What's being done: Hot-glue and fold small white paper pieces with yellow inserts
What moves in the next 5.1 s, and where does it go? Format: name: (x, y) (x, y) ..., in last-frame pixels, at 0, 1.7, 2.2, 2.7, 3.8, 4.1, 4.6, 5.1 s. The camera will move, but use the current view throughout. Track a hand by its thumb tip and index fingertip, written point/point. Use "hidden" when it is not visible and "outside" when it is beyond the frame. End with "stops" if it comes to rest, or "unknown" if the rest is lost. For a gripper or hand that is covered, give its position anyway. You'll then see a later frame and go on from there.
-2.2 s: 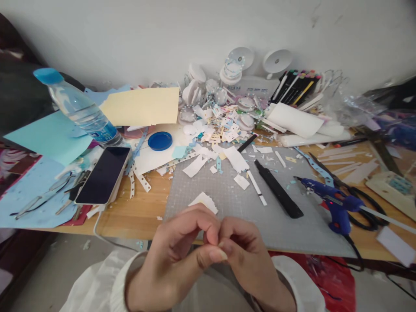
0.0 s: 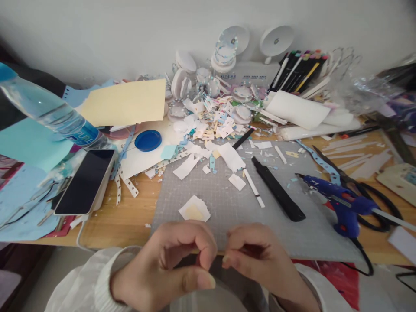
white paper piece with yellow insert: (194, 211) (194, 211) (194, 211) (194, 211) (204, 212) stops
blue hot glue gun: (342, 199) (358, 201) (328, 202) (291, 204) (240, 197) (231, 195) stops
right hand: (220, 256)/(226, 275) (338, 211)/(363, 207) unknown

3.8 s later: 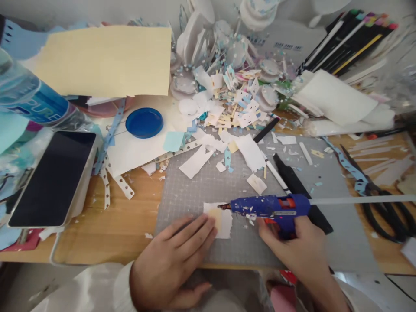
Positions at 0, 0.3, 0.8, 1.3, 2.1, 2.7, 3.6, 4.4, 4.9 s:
blue hot glue gun: (273, 211) (262, 209) (259, 209) (260, 211) (266, 212) (277, 214) (378, 225) (379, 215) (379, 215)
left hand: (207, 280)/(219, 233) (208, 273)/(218, 232) (207, 268)/(216, 232) (208, 268)/(217, 232) (208, 265)/(217, 232) (207, 264)/(217, 232) (207, 265)/(217, 232) (202, 273)/(219, 244) (209, 287)/(217, 254)
right hand: (260, 218)/(273, 223) (255, 216)/(262, 210) (254, 216)/(258, 208) (256, 217)/(264, 214) (261, 217)/(272, 219) (272, 218)/(283, 223) (330, 219)/(355, 217) unknown

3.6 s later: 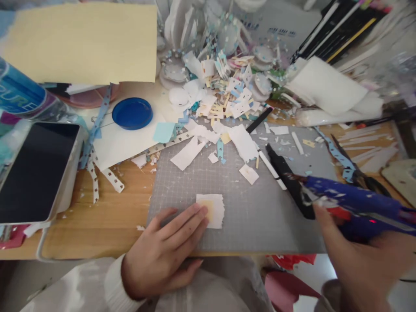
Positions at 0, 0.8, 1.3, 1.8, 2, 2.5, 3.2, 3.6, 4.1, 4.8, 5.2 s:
white paper piece with yellow insert: (211, 211) (211, 217) (208, 221) (205, 219) (206, 221) (222, 206) (220, 193) (222, 199) (222, 202) (216, 200) (215, 200)
blue hot glue gun: (361, 208) (362, 199) stops
left hand: (199, 254)/(209, 222) (194, 261)/(210, 233) (201, 274)/(209, 243) (207, 272)/(203, 241) (206, 270)/(203, 240) (201, 227)/(202, 199) (220, 189)/(215, 196) (223, 194)/(214, 202) (223, 196)/(215, 203) (221, 196)/(217, 203) (221, 194)/(216, 200)

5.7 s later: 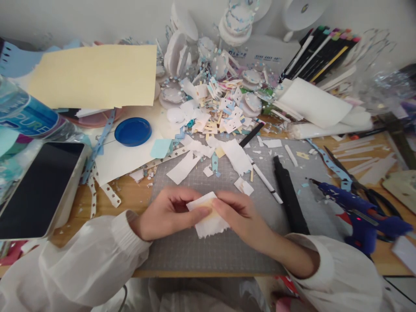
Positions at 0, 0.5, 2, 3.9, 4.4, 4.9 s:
white paper piece with yellow insert: (209, 215) (208, 212) (213, 208) (203, 215) (203, 215) (209, 220)
blue hot glue gun: (363, 214) (363, 214) (363, 214) (363, 214) (362, 215) outside
left hand: (211, 211)/(211, 218) (210, 207)/(208, 214) (209, 203)/(207, 203) unknown
right hand: (212, 200)/(224, 220) (219, 203)/(235, 221) (212, 197)/(215, 201) (372, 263)/outside (337, 225)/(350, 225) (340, 244)/(356, 247)

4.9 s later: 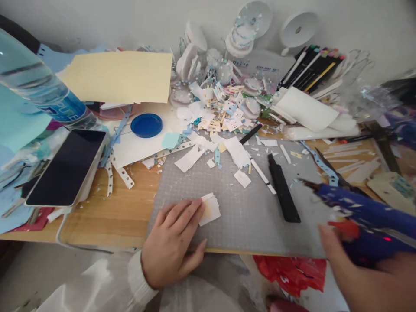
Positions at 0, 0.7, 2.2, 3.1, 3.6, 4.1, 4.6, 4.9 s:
white paper piece with yellow insert: (209, 209) (212, 214) (210, 213) (207, 211) (209, 209) (209, 199) (207, 207) (208, 206)
blue hot glue gun: (374, 221) (255, 210) (267, 229) (343, 201) (340, 199) (336, 196) stops
left hand: (200, 238)/(207, 208) (206, 238)/(206, 208) (203, 232)/(208, 209) (199, 210)/(201, 197) (209, 207)/(211, 204) (217, 186)/(215, 183) (213, 186)/(212, 185) (213, 180)/(207, 190)
right hand: (321, 222)/(334, 226) (247, 211)/(254, 214) (258, 226)/(260, 222) (321, 204)/(346, 200) unknown

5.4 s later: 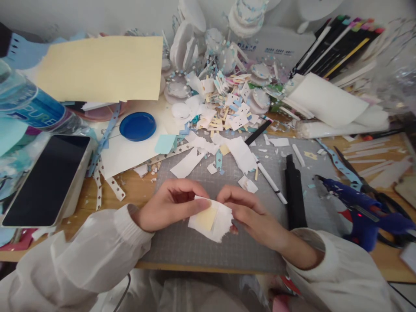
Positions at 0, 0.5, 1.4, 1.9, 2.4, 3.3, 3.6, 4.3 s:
white paper piece with yellow insert: (211, 218) (209, 221) (212, 222) (214, 209) (209, 213) (211, 205) (217, 199) (213, 212)
left hand: (215, 204)/(207, 209) (213, 207)/(213, 213) (217, 212)/(216, 218) (211, 202)/(218, 202) (213, 204)/(215, 205) (209, 195)/(209, 195) (211, 196)/(211, 195) (215, 205)/(212, 207)
right hand: (222, 204)/(220, 214) (219, 205)/(224, 218) (215, 208)/(222, 211) (214, 205)/(221, 211) (212, 210)/(220, 213) (217, 200)/(216, 197) (226, 190)/(226, 195) (218, 199)/(220, 204)

